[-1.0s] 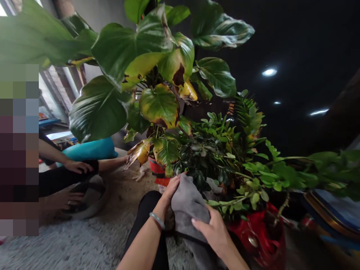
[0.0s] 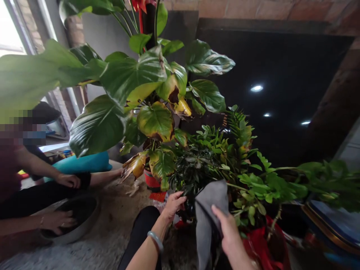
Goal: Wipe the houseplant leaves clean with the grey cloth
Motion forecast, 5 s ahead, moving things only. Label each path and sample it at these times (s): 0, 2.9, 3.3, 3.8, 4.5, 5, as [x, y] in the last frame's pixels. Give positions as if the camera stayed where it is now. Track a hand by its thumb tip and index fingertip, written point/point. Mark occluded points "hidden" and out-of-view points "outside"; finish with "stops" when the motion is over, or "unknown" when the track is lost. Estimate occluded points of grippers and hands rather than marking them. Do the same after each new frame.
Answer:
grey cloth: [211, 211] [197, 189] [199, 214] [202, 217] [208, 216] [208, 222]
right hand: [212, 204]/[213, 206] [198, 194]/[198, 188] [202, 214]/[202, 206] [207, 218]/[207, 210] [207, 223]/[208, 216] [206, 241]/[207, 221]

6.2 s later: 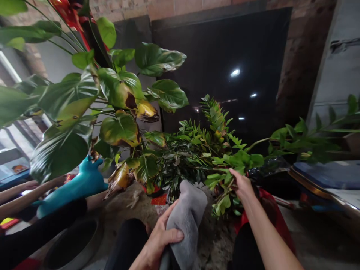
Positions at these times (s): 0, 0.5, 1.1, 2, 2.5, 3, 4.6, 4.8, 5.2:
grey cloth: [187, 218] [213, 201] [203, 203] [196, 210] [191, 212] [189, 210] [155, 209] [149, 197] [164, 218]
left hand: [182, 230]/[181, 198] [213, 207]/[211, 180] [204, 205]/[203, 181] [198, 210]/[198, 191] [193, 217]/[195, 193] [189, 216]/[191, 192] [158, 207]/[156, 189] [150, 199]/[145, 181] [163, 208]/[159, 197]
right hand: [229, 169]/[232, 173] [226, 176]/[230, 179] [222, 175]/[223, 176] [222, 176]/[222, 177] [222, 176]/[224, 176] [221, 177]/[223, 177] [222, 180]/[225, 181] stops

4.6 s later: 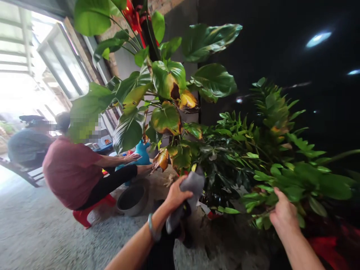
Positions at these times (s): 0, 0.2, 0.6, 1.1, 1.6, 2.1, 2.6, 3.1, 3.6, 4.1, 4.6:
grey cloth: [188, 194] [184, 182] [196, 205] [198, 188] [203, 178] [206, 165] [211, 164] [215, 164] [212, 160] [214, 162] [205, 173]
left hand: [191, 193]/[190, 176] [186, 184]/[182, 167] [196, 196]/[192, 184] [201, 185]/[196, 174] [204, 181]/[198, 167] [206, 177]/[198, 158] [212, 173]/[205, 154] [215, 170]/[209, 151] [212, 167]/[205, 147] [208, 173]/[205, 152] [197, 181]/[195, 162]
right hand: [272, 188]/[275, 190] [273, 188]/[275, 191] [272, 187]/[274, 189] [272, 187]/[273, 189] [253, 180]/[252, 183] [238, 173]/[237, 178] [235, 176]/[234, 180] [244, 179]/[243, 185] stops

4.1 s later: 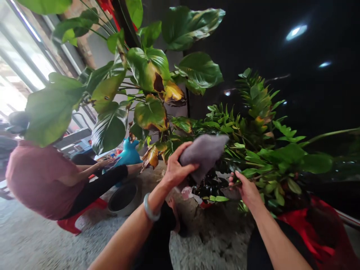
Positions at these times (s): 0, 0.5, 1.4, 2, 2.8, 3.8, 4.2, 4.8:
grey cloth: [202, 156] [194, 168] [182, 196] [189, 205] [179, 159] [203, 156] [205, 208] [204, 182]
left hand: [197, 167]/[193, 147] [187, 176]/[183, 157] [180, 192]/[178, 176] [185, 202]/[184, 186] [180, 165]/[173, 154] [201, 164]/[197, 146] [203, 204]/[209, 184] [201, 185]/[206, 164]

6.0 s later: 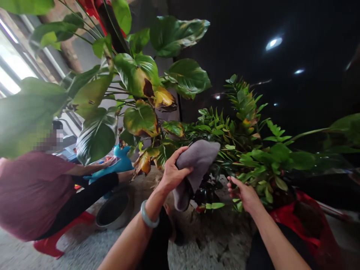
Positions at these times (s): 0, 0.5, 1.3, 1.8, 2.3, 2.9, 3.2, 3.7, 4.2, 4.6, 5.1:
grey cloth: [196, 165] [198, 164] [201, 198] [203, 202] [197, 198] [202, 209] [201, 169] [203, 168] [199, 182] [199, 210] [194, 212]
left hand: [191, 172]/[190, 152] [196, 169]/[193, 150] [197, 198]/[201, 178] [200, 201]/[204, 181] [194, 194]/[198, 176] [200, 206]/[205, 185] [201, 171]/[198, 153] [204, 168]/[198, 150] [199, 178]/[196, 157] [198, 203]/[203, 182] [194, 200]/[198, 179]
right hand: [227, 176]/[227, 179] [226, 179]/[227, 182] [228, 179]/[230, 181] [231, 179]/[233, 184] [230, 178]/[233, 183] [233, 181]/[235, 185] [231, 179]/[233, 184] [232, 179]/[232, 185] [231, 180]/[234, 186] [234, 182]/[236, 188] unknown

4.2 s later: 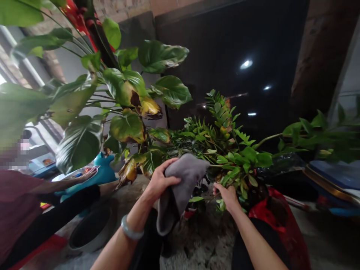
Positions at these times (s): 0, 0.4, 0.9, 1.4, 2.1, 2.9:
grey cloth: [183, 184] [183, 211] [178, 214] [179, 224] [170, 204] [174, 199]
left hand: [182, 180]/[181, 161] [182, 204]/[187, 184] [179, 201]/[183, 182] [177, 218]/[184, 197] [158, 208]/[158, 197] [174, 215]/[176, 203]

